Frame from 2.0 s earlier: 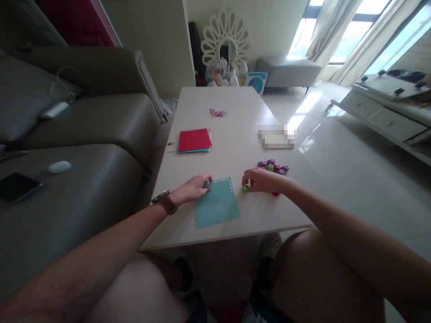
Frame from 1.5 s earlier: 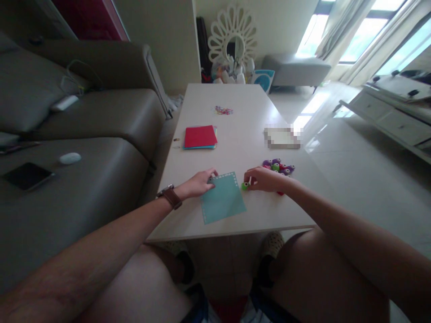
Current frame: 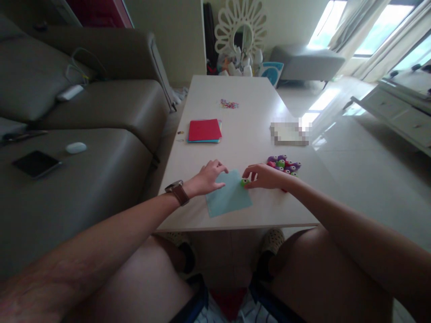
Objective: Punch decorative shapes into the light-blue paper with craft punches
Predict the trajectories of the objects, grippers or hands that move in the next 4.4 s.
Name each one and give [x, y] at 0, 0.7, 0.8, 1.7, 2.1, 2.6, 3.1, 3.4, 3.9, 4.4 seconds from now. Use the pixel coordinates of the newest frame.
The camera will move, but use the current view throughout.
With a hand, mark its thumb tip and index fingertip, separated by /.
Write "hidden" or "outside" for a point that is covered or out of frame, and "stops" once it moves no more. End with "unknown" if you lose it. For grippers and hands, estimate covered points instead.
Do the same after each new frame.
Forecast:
green craft punch: [244, 182] [243, 184] [243, 184] [243, 185] [248, 178] [256, 175] stops
left hand: [223, 186]/[227, 174] [225, 195]/[233, 183] [226, 195]/[235, 182] [224, 194]/[241, 182] [225, 195]/[239, 177] [221, 196]/[232, 186] stops
right hand: [246, 185]/[245, 182] [244, 182]/[243, 183] [243, 182]/[243, 183] [242, 182]/[243, 182] [248, 180]/[246, 177] [258, 177]/[250, 174] unknown

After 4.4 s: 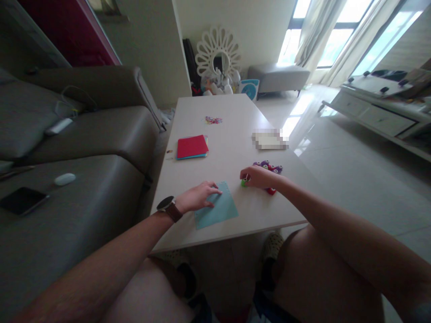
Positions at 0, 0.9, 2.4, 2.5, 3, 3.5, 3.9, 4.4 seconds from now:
green craft punch: [244, 182] [192, 169] [182, 173] stops
left hand: [213, 207]/[223, 196] [199, 173]/[195, 168] [206, 196]/[204, 186] stops
right hand: [247, 182]/[241, 182] [238, 166]/[236, 162] [264, 156]/[260, 154] [267, 157]/[262, 154] [257, 171]/[255, 170] [255, 172]/[251, 167] [266, 157]/[264, 157] [269, 159]/[265, 157]

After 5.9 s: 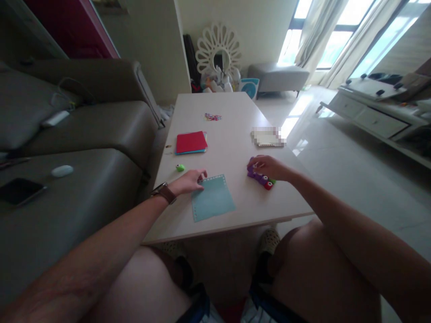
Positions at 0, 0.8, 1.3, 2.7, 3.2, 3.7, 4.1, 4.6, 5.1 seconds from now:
purple craft punch: [255, 166] [233, 179] [232, 182] [231, 184] [231, 183] [231, 184] [232, 183] [231, 184] [230, 187]
right hand: [255, 170]/[248, 169] [234, 181]/[233, 180] [233, 183]/[232, 182] [234, 184]/[232, 183] [235, 184]/[232, 184] [234, 184]/[232, 184] [235, 183]/[233, 183] [233, 184]/[232, 184] [231, 187]/[231, 186]

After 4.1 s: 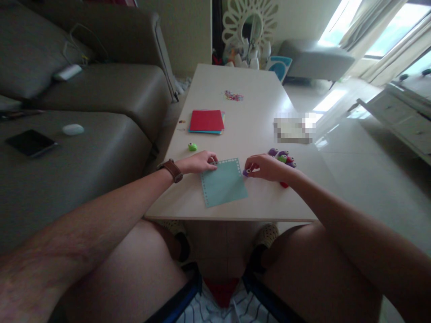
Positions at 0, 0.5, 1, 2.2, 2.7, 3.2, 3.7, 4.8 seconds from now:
purple craft punch: [246, 173] [244, 174] [243, 177] [244, 179] [243, 179] [248, 177] [254, 168] [257, 170]
left hand: [218, 170]/[217, 166] [217, 170]/[217, 166] [218, 168]/[220, 161] [228, 187]/[239, 171] [226, 186]/[240, 178] [226, 186]/[237, 175] [227, 187]/[235, 178] [228, 174]/[231, 169]
right hand: [249, 174]/[247, 173] [247, 174]/[245, 174] [244, 177]/[244, 176] [241, 179]/[243, 178] [241, 180]/[244, 177] [247, 176]/[247, 173] [255, 172]/[252, 171] [257, 166]/[246, 163]

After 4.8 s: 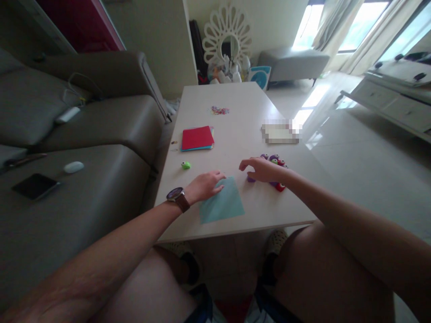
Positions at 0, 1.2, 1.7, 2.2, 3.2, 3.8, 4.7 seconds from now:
purple craft punch: [251, 178] hidden hidden hidden [248, 176] [227, 172] [187, 169]
left hand: [223, 186]/[226, 180] [209, 178]/[211, 171] [210, 181]/[213, 174] [209, 181]/[212, 173] [209, 180]/[212, 173] [229, 178]/[227, 171] [189, 170]/[190, 166]
right hand: [250, 173]/[240, 173] [233, 177]/[222, 169] [231, 178]/[220, 166] [236, 167]/[227, 158] [251, 178]/[245, 176] [228, 179]/[228, 172] [270, 141]/[270, 139]

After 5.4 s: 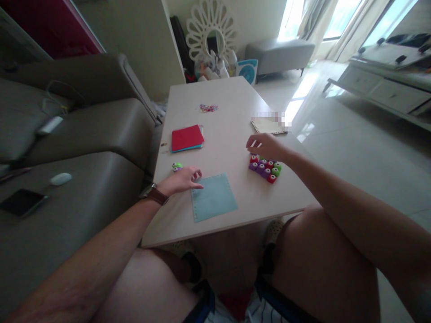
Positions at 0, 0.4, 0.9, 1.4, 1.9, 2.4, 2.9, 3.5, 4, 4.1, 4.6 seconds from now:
light-blue paper sheet: [213, 197] [213, 197] [214, 196] [214, 196] [215, 196] [215, 196] [213, 193] [212, 188] stops
purple craft punch: [253, 166] [253, 166] [253, 166] [253, 166] [251, 167] [248, 168] [246, 170] [241, 173] [233, 175] stops
right hand: [249, 150]/[248, 150] [248, 154]/[247, 154] [249, 155]/[248, 157] [253, 162]/[252, 163] [253, 163]/[248, 164] [255, 165]/[247, 165] [253, 170]/[243, 171] [244, 177]/[242, 174] [237, 179]/[237, 175] stops

